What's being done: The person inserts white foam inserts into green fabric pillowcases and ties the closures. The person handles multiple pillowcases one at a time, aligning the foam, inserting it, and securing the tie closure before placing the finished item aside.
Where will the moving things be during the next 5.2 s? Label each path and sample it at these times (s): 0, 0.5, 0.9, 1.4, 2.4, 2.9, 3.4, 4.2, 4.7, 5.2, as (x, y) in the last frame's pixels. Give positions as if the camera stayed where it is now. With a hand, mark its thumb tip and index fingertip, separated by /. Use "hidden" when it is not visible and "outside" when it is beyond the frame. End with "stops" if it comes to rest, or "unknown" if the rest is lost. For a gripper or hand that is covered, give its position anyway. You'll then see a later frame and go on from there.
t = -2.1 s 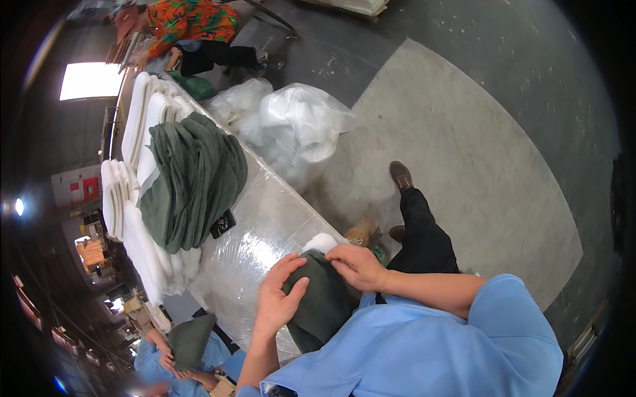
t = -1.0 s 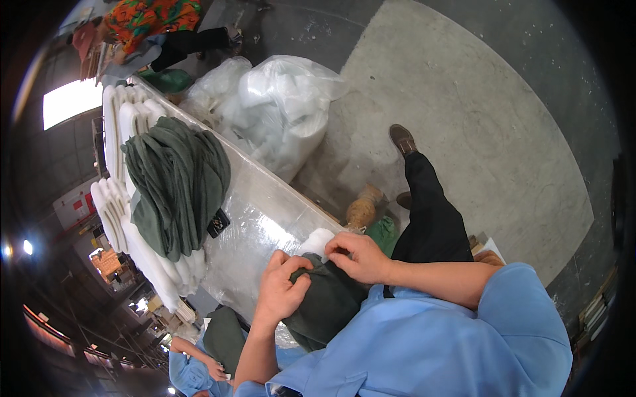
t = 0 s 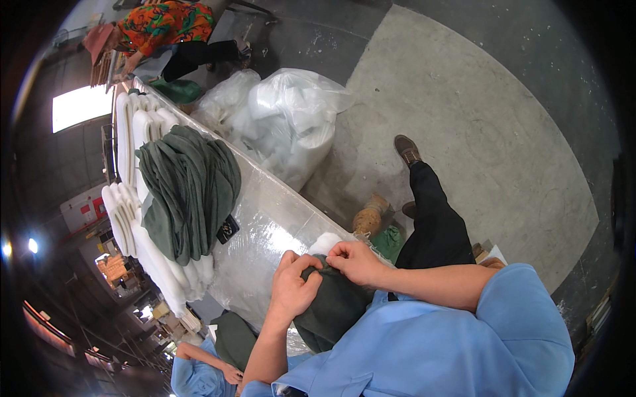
green pillowcase with white foam insert: (330, 303) (331, 303) (332, 303) (333, 304) (327, 301) (329, 298) (335, 295) (339, 286) (351, 272) (347, 276)
left hand: (315, 274)/(317, 265) (315, 272)/(317, 263) (313, 272)/(315, 264) (314, 270)/(317, 264) (315, 253)/(327, 250) (322, 247)/(332, 247) (330, 243)/(336, 241) (325, 255)/(338, 253) (332, 225)/(345, 231) (317, 229)/(334, 234)
right hand: (327, 260)/(330, 263) (333, 254)/(323, 249) (337, 245)/(333, 242) (330, 260)/(332, 259) (336, 263)/(337, 255) (336, 261)/(334, 258) (336, 247)/(338, 251) (356, 273)/(352, 259) (358, 255)/(354, 242) (370, 224)/(364, 238)

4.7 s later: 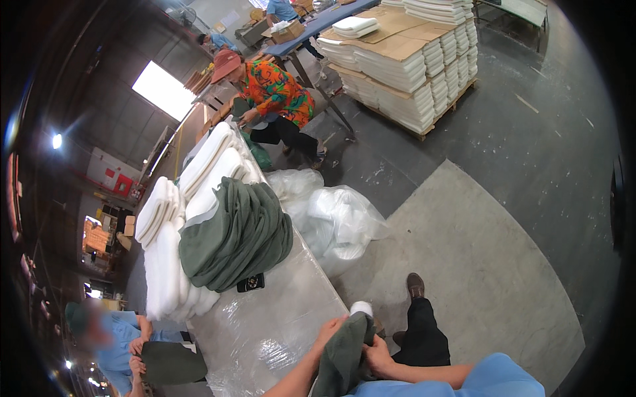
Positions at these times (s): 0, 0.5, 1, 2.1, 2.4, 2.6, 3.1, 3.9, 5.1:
left hand: (343, 315)/(350, 324) (329, 315)/(339, 324) (333, 328)/(342, 336) (360, 296)/(359, 320) (358, 293)/(359, 319) (359, 295)/(359, 320) (360, 296)/(359, 320) (360, 297)/(359, 319) (358, 300)/(363, 313)
right hand: (355, 343)/(355, 333) (374, 323)/(364, 333) (370, 313)/(363, 323) (372, 321)/(367, 315) (372, 316)/(365, 311) (375, 317)/(372, 314) (369, 322)/(369, 321) (378, 317)/(372, 312) (372, 321)/(370, 317)

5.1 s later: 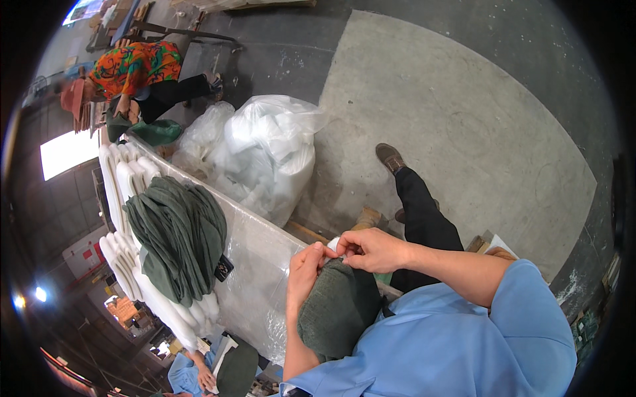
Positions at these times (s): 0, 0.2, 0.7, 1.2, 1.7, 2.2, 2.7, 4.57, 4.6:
left hand: (318, 244)/(334, 255) (321, 247)/(334, 256) (328, 253)/(333, 256) (330, 267)/(332, 261) (333, 267)/(335, 259) unknown
right hand: (348, 261)/(343, 255) (349, 261)/(346, 257) (345, 261)/(349, 260) (340, 265)/(343, 268) (350, 259)/(350, 263) (353, 263)/(348, 258) (355, 263)/(354, 258) (349, 263)/(358, 270) (350, 263)/(357, 270)

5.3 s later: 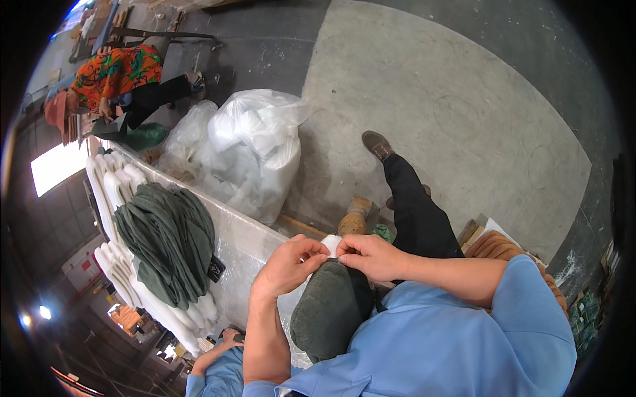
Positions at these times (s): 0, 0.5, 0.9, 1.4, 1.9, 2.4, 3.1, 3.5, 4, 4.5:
green pillowcase with white foam insert: (330, 309) (330, 309) (330, 309) (331, 310) (329, 310) (331, 310) (334, 304) (340, 294) (341, 287) (346, 276)
left hand: (323, 257)/(325, 253) (325, 258)/(325, 253) (325, 259)/(326, 253) (325, 259)/(325, 254) (324, 259)/(326, 254) (332, 255)/(334, 250) (343, 256)/(338, 250) (345, 240)/(338, 237) (348, 240)/(332, 237) (351, 228)/(341, 230)
right hand: (341, 259)/(341, 258) (339, 251)/(344, 255) (349, 266)/(348, 261) (348, 257)/(343, 251) (339, 256)/(342, 261) (350, 256)/(346, 247) (353, 250)/(350, 256) (350, 236)/(348, 244) (347, 229)/(347, 238) (348, 224)/(348, 231)

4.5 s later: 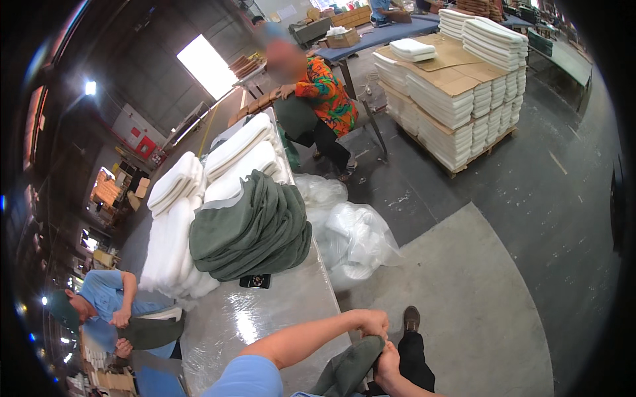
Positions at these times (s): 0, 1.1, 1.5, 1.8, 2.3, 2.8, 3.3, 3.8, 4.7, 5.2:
green pillowcase with white foam insert: (349, 367) (340, 364) (341, 368) (348, 370) (366, 374) (373, 379) (378, 371) (391, 370) (386, 350) (388, 351)
left hand: (385, 341)/(377, 338) (376, 339)/(367, 335) (379, 343)/(370, 340) (384, 335)/(376, 336) (386, 326)/(380, 331) (384, 329)/(379, 333) (397, 319)/(391, 322) (391, 315)/(387, 321) (400, 314)/(397, 329) (403, 317)/(403, 328)
right hand: (382, 339)/(378, 343) (380, 330)/(364, 329) (384, 332)/(367, 331) (389, 328)/(371, 331) (390, 322)/(377, 331) (385, 327)/(377, 335) (401, 317)/(389, 322) (399, 320)/(392, 330) (391, 323)/(383, 330) (388, 320)/(381, 327)

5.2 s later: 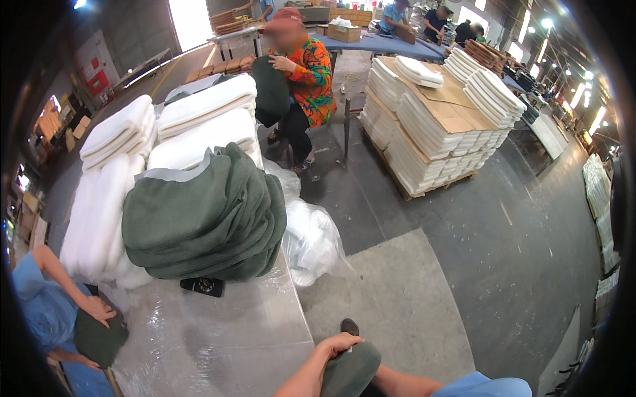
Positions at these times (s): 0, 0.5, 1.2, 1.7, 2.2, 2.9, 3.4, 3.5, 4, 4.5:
green pillowcase with white foam insert: (350, 370) (347, 369) (368, 373) (349, 376) (363, 385) outside outside outside outside outside
left hand: (367, 338)/(362, 347) (365, 337)/(357, 348) (360, 342)/(357, 348) (353, 336)/(344, 341) (353, 337)/(350, 344) (291, 383)/(293, 384) (279, 387)/(281, 391) (280, 395)/outside (268, 394)/outside outside
right hand: (348, 340)/(341, 346) (347, 337)/(342, 344) (359, 334)/(354, 342) (352, 335)/(348, 344) (349, 328)/(346, 337) (309, 341)/(309, 346) (290, 366)/(297, 362) (286, 363)/(292, 365) (277, 359)/(282, 364) (313, 385)/(324, 357)

